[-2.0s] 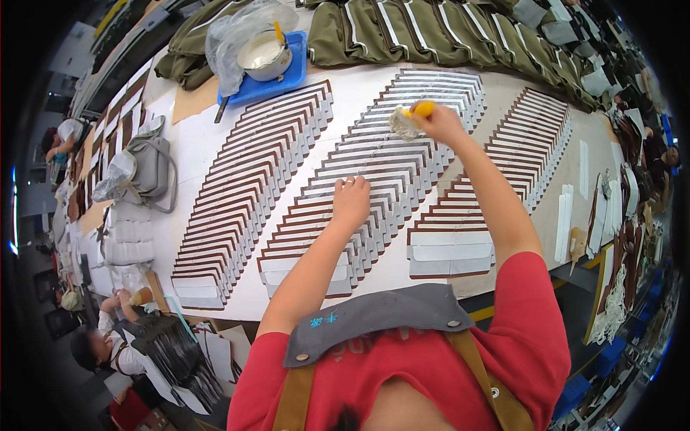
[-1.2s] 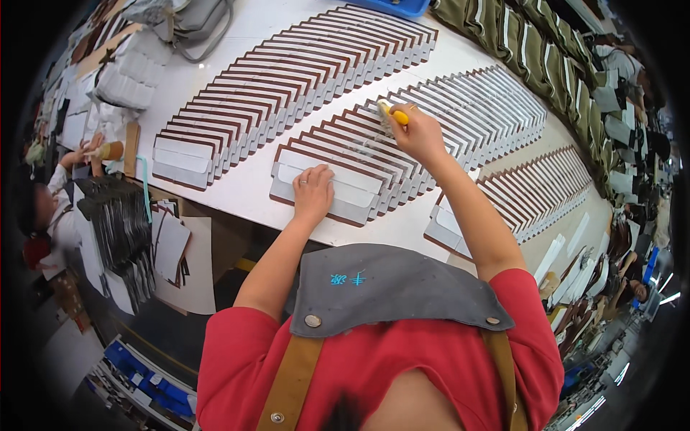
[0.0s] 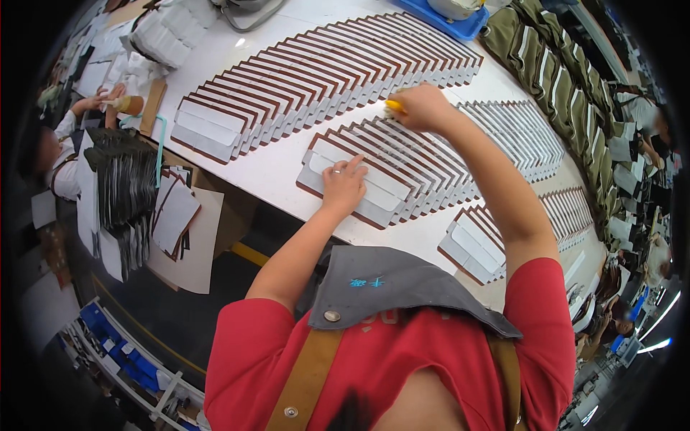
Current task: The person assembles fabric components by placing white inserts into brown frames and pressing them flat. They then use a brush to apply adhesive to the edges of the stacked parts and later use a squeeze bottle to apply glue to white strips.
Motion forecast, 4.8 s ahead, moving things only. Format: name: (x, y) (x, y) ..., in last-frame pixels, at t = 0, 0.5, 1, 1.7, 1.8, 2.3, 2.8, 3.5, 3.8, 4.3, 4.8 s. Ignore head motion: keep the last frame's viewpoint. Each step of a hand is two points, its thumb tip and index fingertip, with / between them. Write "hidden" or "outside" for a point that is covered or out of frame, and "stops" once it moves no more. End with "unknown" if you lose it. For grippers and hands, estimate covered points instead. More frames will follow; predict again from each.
yellow-handled glue brush: (394, 106) (335, 124) (432, 99) (412, 136) (383, 160) (373, 133) (341, 123) (384, 135) (383, 135) (405, 155) (423, 173)
right hand: (400, 115)/(392, 108) (343, 131)/(336, 125) (427, 94)/(431, 96) (407, 140)/(408, 135) (380, 164)/(385, 156) (368, 141)/(371, 134) (337, 134)/(337, 126) (379, 141)/(384, 136) (378, 139)/(382, 137) (402, 162)/(404, 156) (421, 174)/(423, 172)

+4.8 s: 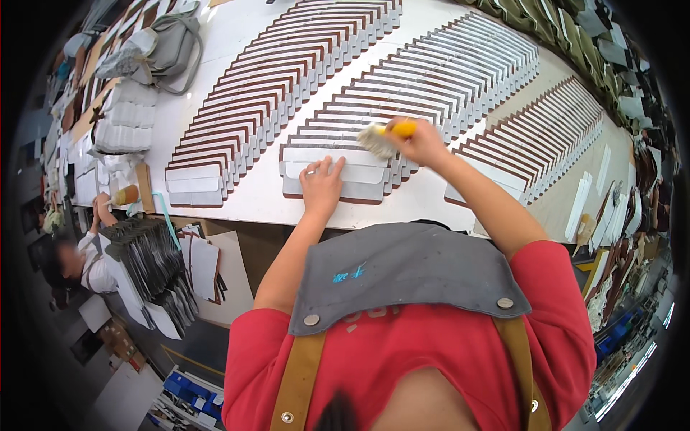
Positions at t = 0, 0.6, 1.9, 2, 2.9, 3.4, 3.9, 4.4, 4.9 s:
yellow-handled glue brush: (389, 134) (392, 99) (388, 66) (405, 116) (420, 120) (467, 71) (460, 49) (509, 33) (501, 49)
left hand: (336, 177)/(342, 159) (347, 156)/(347, 138) (351, 154)/(354, 135) (351, 154)/(353, 136) (356, 173)/(356, 157) (360, 155)/(359, 140) (391, 120)/(392, 103) (399, 111)/(399, 97) (389, 102)/(386, 104)
right hand: (386, 136)/(389, 132) (389, 101)/(388, 95) (385, 74)/(390, 73) (407, 110)/(411, 109) (419, 122)/(421, 123) (464, 68)/(465, 67) (457, 42)/(457, 47) (522, 27)/(514, 31) (503, 43)/(500, 46)

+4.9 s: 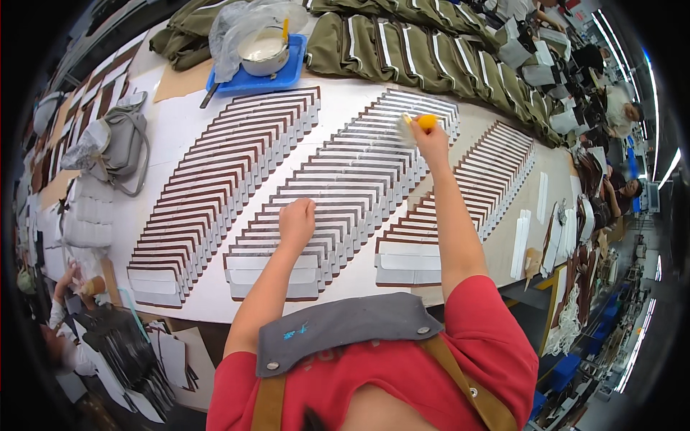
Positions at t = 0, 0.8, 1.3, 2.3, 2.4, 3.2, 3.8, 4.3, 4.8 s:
yellow-handled glue brush: (416, 125) (391, 107) (411, 87) (273, 39) (280, 39) (280, 39) (280, 39) hidden hidden
left hand: (313, 204)/(312, 205) (360, 163)/(360, 157) (306, 203)/(302, 204) (274, 253)/(271, 268) (276, 255)/(270, 271) (356, 272)/(353, 271) (451, 287)/(436, 295) (427, 309)/(431, 308) (449, 296)/(454, 295)
right hand: (417, 120)/(414, 123) (398, 95)/(397, 98) (429, 87)/(421, 97) (277, 35)/(275, 43) (270, 36)/(271, 44) (424, 363)/(420, 362) (465, 317)/(465, 317) (389, 358)/(387, 359) (378, 336)/(377, 333)

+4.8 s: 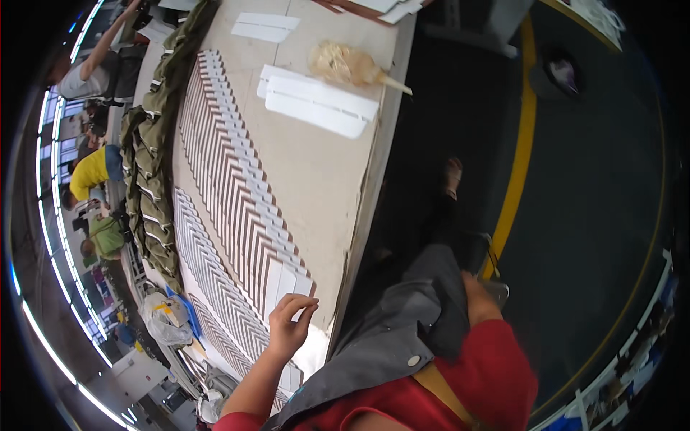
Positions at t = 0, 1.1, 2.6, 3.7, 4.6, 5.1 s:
glue squeeze bottle: (347, 65) (361, 58) (307, 33) (298, 50) stops
stack of brown-edged white panels: (377, 6) (377, 6) (377, 6) outside outside outside
left hand: (312, 306)/(313, 301) (352, 89)/(362, 55) (330, 35)/(301, 39) (320, 46)/(292, 51) (325, 47)/(290, 54) (326, 50)/(292, 56)
right hand: (455, 277)/(457, 269) (452, 124)/(454, 127) outside outside outside outside

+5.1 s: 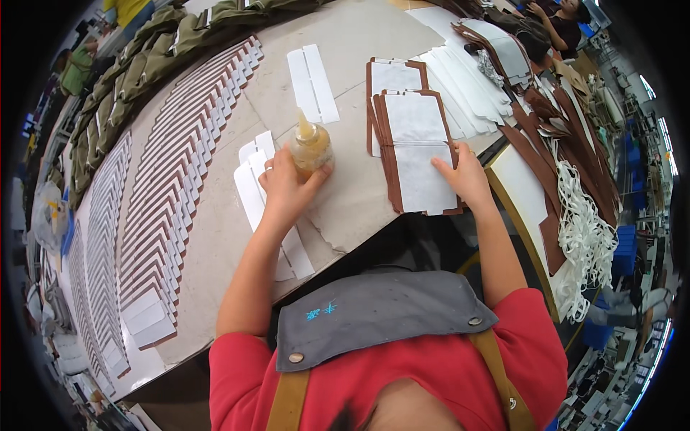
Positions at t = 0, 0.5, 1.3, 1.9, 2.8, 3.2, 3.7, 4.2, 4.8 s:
glue squeeze bottle: (310, 148) (312, 149) (305, 147) (307, 152) (307, 152) (307, 152) (324, 140) (462, 106) (458, 108)
stack of brown-edged white panels: (417, 151) (421, 90) (399, 107) (436, 52) (220, 288) (240, 285) (234, 289) stops
white slotted strip: (272, 183) (272, 183) (272, 183) (272, 183) (272, 183) (272, 183) (272, 183) (288, 197) (281, 196)
white slotted strip: (268, 215) (268, 215) (268, 215) (268, 215) (268, 215) (268, 215) (268, 215) (283, 202) (272, 204)
left hand: (325, 170)/(298, 142) (326, 171)/(299, 141) (323, 170)/(297, 143) (316, 231)/(302, 182) (195, 320)/(172, 308) (213, 326)/(191, 313) (202, 291)/(173, 275) (274, 201)/(242, 171) (258, 195)/(228, 166)
right hand: (438, 160)/(453, 149) (446, 97)/(454, 79) (410, 118)/(424, 112) outside (244, 246)/(221, 238) (264, 225)/(247, 218) (315, 157)/(330, 121) (457, 114)/(477, 101) (323, 114)/(318, 111)

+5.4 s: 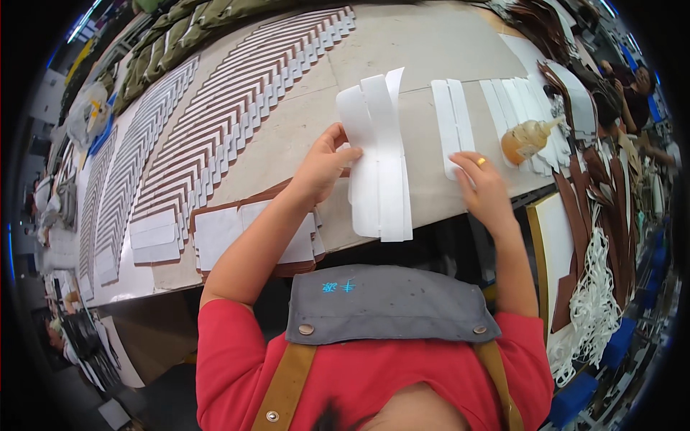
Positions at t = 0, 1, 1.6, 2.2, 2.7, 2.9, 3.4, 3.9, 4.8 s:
white slotted strip: (454, 127) (457, 128) (457, 128) (457, 128) (457, 128) (457, 128) (459, 131) (474, 140) (474, 140)
white slotted strip: (388, 156) (411, 146) (411, 146) (413, 153) (418, 154) (425, 146) stops
white slotted strip: (377, 158) (370, 149) (364, 166) (381, 156) stops
white slotted strip: (372, 157) (363, 145) (251, 110) (321, 160) (331, 157) (327, 156) (330, 154) (321, 152) (312, 156)
left hand: (361, 151)/(362, 131) (347, 141)/(349, 130) (227, 100)/(223, 80) (306, 161)/(310, 137) (311, 160)/(315, 135) (306, 159)/(310, 132) (308, 160)/(312, 132) (298, 158)/(299, 129) (291, 162)/(292, 133)
right hand: (457, 173)/(453, 162) (394, 148)/(388, 153) (377, 162)/(377, 149) (419, 142)/(427, 128) (421, 142)/(427, 138) (428, 137)/(436, 132) (468, 139)/(472, 138) (425, 156)/(428, 132) (435, 157)/(430, 135)

